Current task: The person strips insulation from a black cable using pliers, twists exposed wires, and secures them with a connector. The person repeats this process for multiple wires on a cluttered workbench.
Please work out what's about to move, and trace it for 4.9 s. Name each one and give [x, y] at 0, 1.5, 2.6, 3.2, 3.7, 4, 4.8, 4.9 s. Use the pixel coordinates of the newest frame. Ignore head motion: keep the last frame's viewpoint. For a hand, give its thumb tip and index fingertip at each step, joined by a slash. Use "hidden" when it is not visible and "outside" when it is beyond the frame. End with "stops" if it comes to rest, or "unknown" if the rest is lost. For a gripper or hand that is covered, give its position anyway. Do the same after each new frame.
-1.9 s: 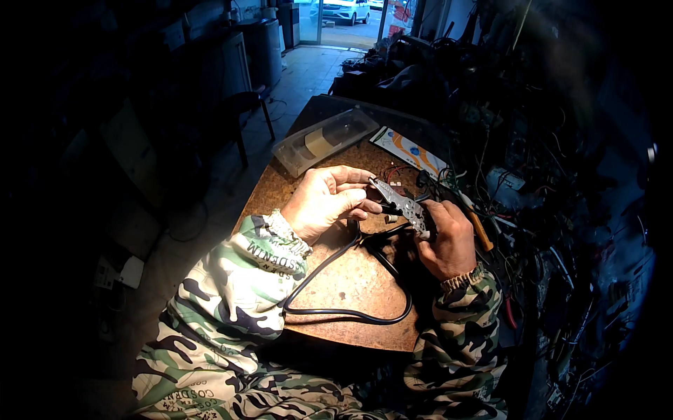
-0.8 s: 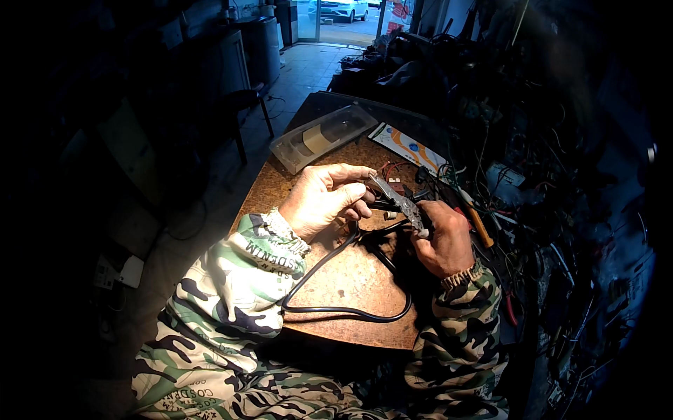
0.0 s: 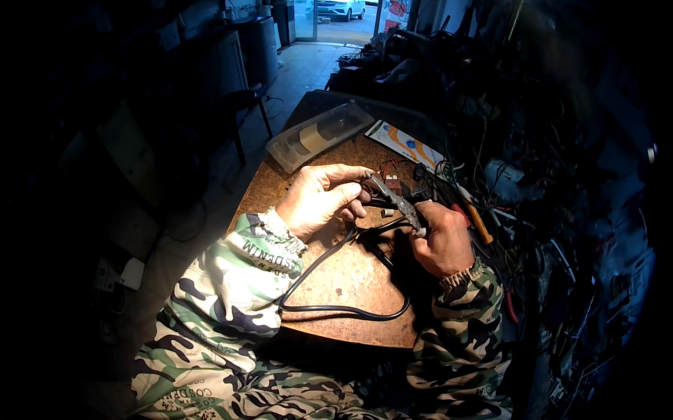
short red wire piece: [370, 175] [371, 163] stops

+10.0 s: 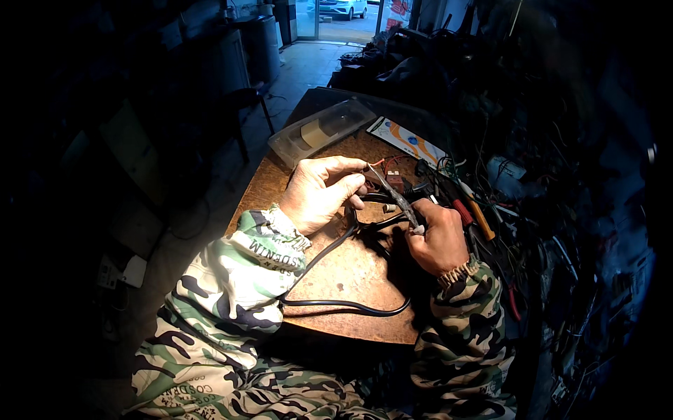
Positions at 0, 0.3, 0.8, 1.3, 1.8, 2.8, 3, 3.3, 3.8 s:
metal wire-stripping pliers: [404, 204] [401, 203] [414, 196] [434, 187] [444, 191] stops
short red wire piece: [374, 165] [375, 163] [384, 167] [365, 158] [387, 203] [384, 201] [383, 200] [378, 198] [385, 204]
left hand: [362, 180]/[368, 167] [363, 178]/[368, 167] [369, 183]/[373, 176] [359, 173]/[362, 175] [381, 202]/[383, 196] [377, 202]/[379, 197] [376, 198]/[380, 191] [374, 204]/[378, 187] [379, 207]/[379, 200]
right hand: [414, 228]/[415, 213] [409, 227]/[412, 211] [417, 222]/[425, 212] [424, 194]/[453, 169] [385, 212]/[385, 208] [389, 210]/[387, 205] stops

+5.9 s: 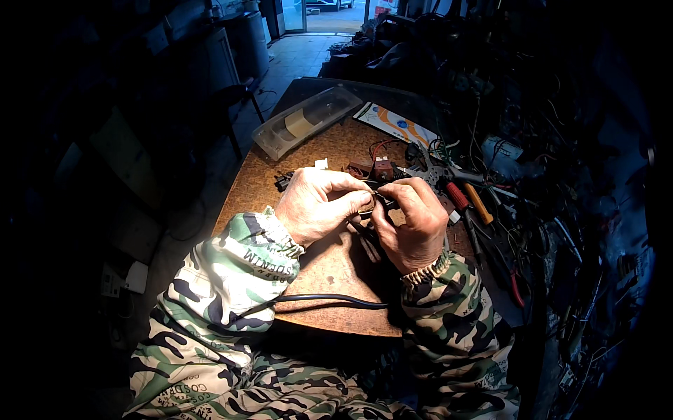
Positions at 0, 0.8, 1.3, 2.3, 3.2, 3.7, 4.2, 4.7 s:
metal wire-stripping pliers: [434, 174] [434, 174] [434, 174] [434, 174] [429, 177] [437, 182] [401, 183] [396, 186]
short red wire piece: [375, 193] [374, 193] [374, 188] [380, 183] [364, 160] [358, 151] [350, 136] [360, 142]
left hand: [366, 196]/[370, 195] [367, 197]/[373, 197] [364, 200]/[371, 179] [370, 208]/[374, 184] [353, 182]/[365, 177] [345, 174]/[356, 169] [340, 159]/[347, 154] [346, 167]/[351, 157]
right hand: [380, 202]/[386, 189] [379, 199]/[384, 189] [376, 199]/[375, 194] [378, 193]/[377, 191] [427, 216]/[463, 161] [442, 209]/[461, 166] [417, 208]/[416, 179] [416, 214]/[414, 182]

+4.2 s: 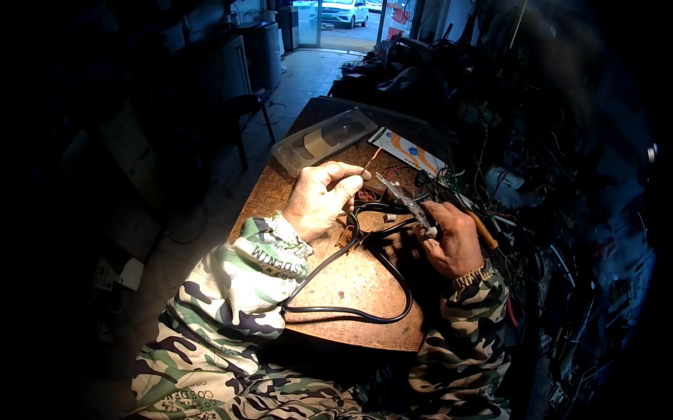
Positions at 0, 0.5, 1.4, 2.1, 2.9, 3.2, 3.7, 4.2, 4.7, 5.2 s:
metal wire-stripping pliers: [414, 208] [410, 210] [410, 214] [411, 216] [411, 209] [394, 234] stops
short red wire piece: [371, 161] [379, 166] [381, 170] [384, 172] [381, 174] [396, 191] [402, 207] [400, 211] [401, 208] [398, 213]
left hand: [361, 181]/[366, 177] [365, 189]/[370, 180] [366, 190]/[371, 181] [366, 193]/[372, 183] [370, 195]/[372, 185] [382, 215]/[384, 205] [386, 224]/[387, 216] [386, 226]/[386, 218] [389, 221]/[391, 213] [383, 219]/[385, 214]
right hand: [426, 232]/[426, 204] [423, 237]/[424, 207] [422, 235]/[422, 214] [422, 235]/[421, 219] [408, 227]/[432, 204] [396, 217]/[396, 209] [397, 218]/[393, 213] [395, 224]/[391, 225] [407, 223]/[408, 221] [405, 216]/[402, 206]

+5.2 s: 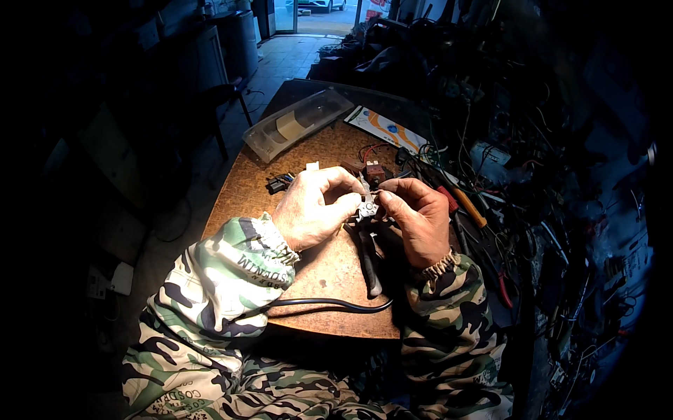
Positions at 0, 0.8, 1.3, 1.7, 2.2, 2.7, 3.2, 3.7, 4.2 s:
metal wire-stripping pliers: [367, 212] [367, 212] [365, 211] [373, 204] [445, 168] [402, 178] [376, 193] stops
short red wire piece: [374, 192] [364, 199] [345, 160] [336, 151] [328, 127] [325, 137] [349, 155] stops
left hand: [358, 200]/[360, 195] [351, 198]/[351, 196] [331, 164]/[332, 166] [326, 154]/[327, 155] [311, 137]/[315, 139] [321, 147]/[324, 147] [331, 158]/[334, 157] [336, 164]/[339, 161] [336, 164]/[338, 163]
right hand: [382, 196]/[378, 185] [371, 201]/[367, 203] [361, 245]/[398, 194] [382, 226]/[396, 204] [444, 176]/[440, 158] [399, 206]/[411, 200] [386, 216]/[398, 202] [387, 217]/[398, 209] [387, 215]/[400, 216]

